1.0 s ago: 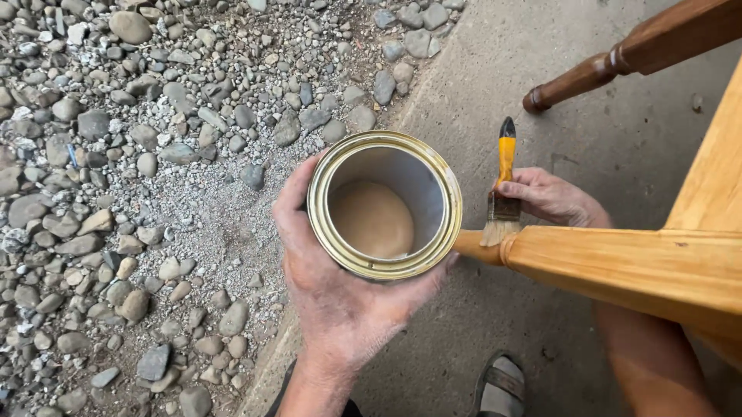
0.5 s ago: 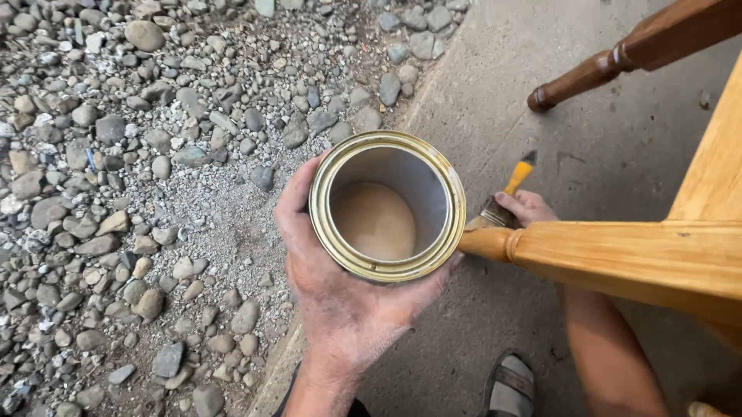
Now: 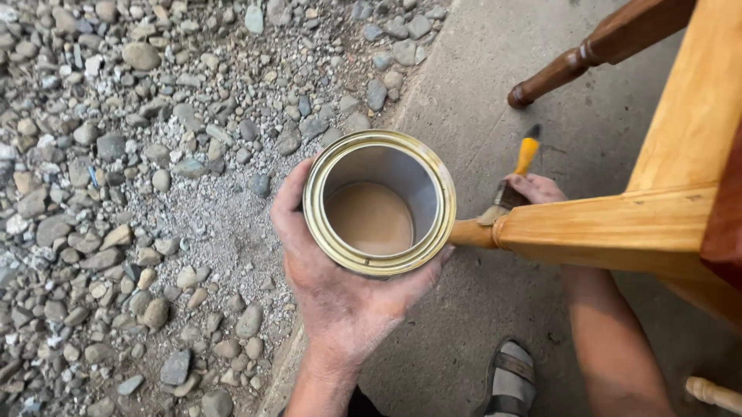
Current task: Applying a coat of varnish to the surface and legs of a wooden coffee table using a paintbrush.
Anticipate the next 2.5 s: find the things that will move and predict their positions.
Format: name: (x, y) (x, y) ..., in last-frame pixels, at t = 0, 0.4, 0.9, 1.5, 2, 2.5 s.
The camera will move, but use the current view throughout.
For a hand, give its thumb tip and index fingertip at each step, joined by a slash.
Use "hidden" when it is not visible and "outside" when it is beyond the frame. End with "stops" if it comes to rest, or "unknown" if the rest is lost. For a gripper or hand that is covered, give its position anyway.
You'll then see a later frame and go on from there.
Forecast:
open metal varnish can: (379, 204) (389, 222) (422, 256) (478, 285) (521, 318) outside
yellow-handled paintbrush: (514, 180) (523, 262) (554, 304) (648, 411) outside outside
left hand: (448, 256)/(314, 167) (459, 277)/(323, 180) (469, 312)/(352, 196) (514, 331)/(421, 217) (540, 363)/(493, 240) outside/(640, 365)
right hand: (510, 180)/(503, 190) (534, 244)/(527, 238) (549, 286)/(543, 281) (662, 378)/(673, 382) outside outside

